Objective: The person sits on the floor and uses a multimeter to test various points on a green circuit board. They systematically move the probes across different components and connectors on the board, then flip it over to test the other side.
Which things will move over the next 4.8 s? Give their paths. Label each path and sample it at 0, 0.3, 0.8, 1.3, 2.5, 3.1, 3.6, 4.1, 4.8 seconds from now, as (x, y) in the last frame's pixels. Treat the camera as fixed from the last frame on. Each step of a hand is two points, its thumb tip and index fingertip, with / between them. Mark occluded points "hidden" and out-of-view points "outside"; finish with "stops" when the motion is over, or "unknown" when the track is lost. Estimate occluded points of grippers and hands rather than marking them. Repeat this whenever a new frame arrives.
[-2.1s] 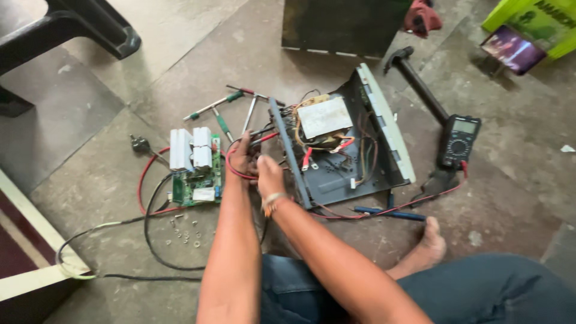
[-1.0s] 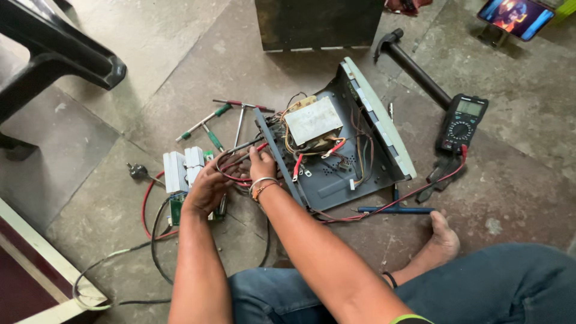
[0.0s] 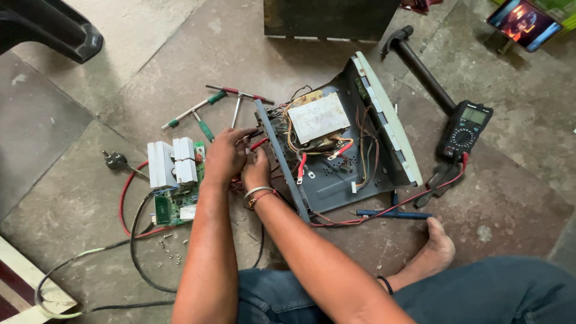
left hand: (242, 142)/(253, 130) (239, 144)/(249, 133) (242, 139)/(248, 132) (241, 141)/(245, 134) (241, 140)/(244, 132) (238, 141)/(245, 131) (241, 143)/(246, 133) (239, 145)/(245, 133) (233, 149)/(243, 130)

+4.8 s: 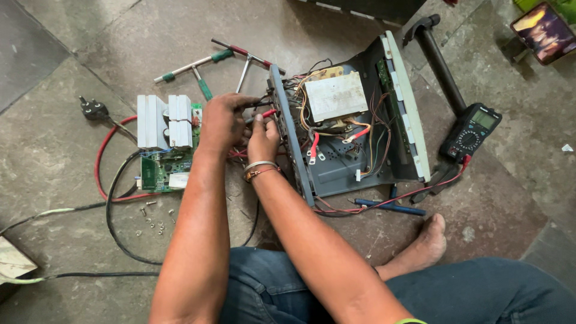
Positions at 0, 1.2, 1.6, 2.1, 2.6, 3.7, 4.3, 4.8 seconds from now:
red multimeter probe: (266, 114) (265, 117) (263, 135) (267, 148) (273, 140) (274, 133) stops
black multimeter probe: (258, 104) (257, 108) (250, 116) (250, 126) (255, 127) (262, 126) stops
left hand: (241, 116)/(255, 97) (238, 116)/(246, 102) (232, 124)/(247, 110) (231, 132)/(248, 121) (237, 133)/(251, 120) (248, 131)/(255, 122) (249, 127)/(257, 118) (250, 134)/(256, 124)
right hand: (259, 116)/(254, 116) (259, 116)/(253, 121) (253, 137)/(248, 141) (262, 151)/(257, 157) (266, 143)/(261, 147) (270, 131)/(264, 137) (270, 133)/(263, 135) (269, 134)/(263, 140)

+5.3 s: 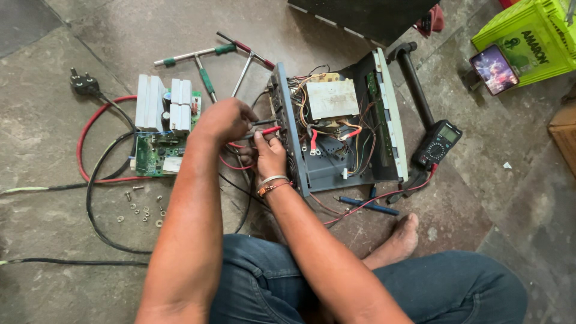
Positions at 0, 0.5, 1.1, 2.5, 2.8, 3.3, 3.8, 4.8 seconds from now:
red multimeter probe: (267, 131) (257, 139) (353, 217) (418, 139) (411, 140) (385, 190) (383, 172) (364, 174)
black multimeter probe: (263, 122) (261, 120) (265, 122) (340, 173) (334, 156) (323, 181) (345, 208) (362, 185)
small white transformer wire connector: hidden hidden hidden (351, 159) (341, 152) (334, 169) (350, 169) (348, 169)
left hand: (242, 128)/(254, 119) (247, 122)/(255, 114) (259, 131)/(259, 120) (345, 164)/(345, 159) (341, 159)/(333, 142) (346, 171)/(332, 163) (338, 166)/(340, 167) (358, 189)/(359, 163)
right hand: (257, 133)/(254, 132) (244, 146)/(243, 145) (365, 227)/(358, 214) (429, 140)/(416, 134) (426, 140)/(408, 142) (376, 186)/(374, 195) (369, 171)/(359, 161) (353, 172)/(349, 165)

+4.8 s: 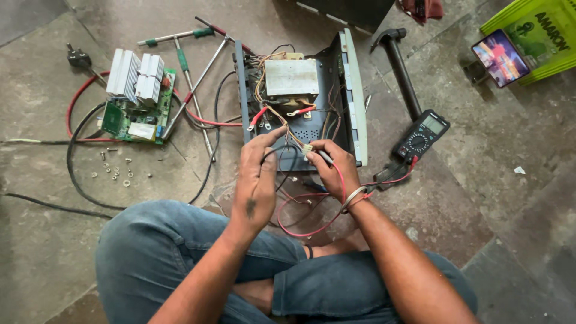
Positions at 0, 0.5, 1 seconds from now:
left hand: (270, 153)/(279, 131) (293, 158)/(295, 143) (287, 158)/(281, 130)

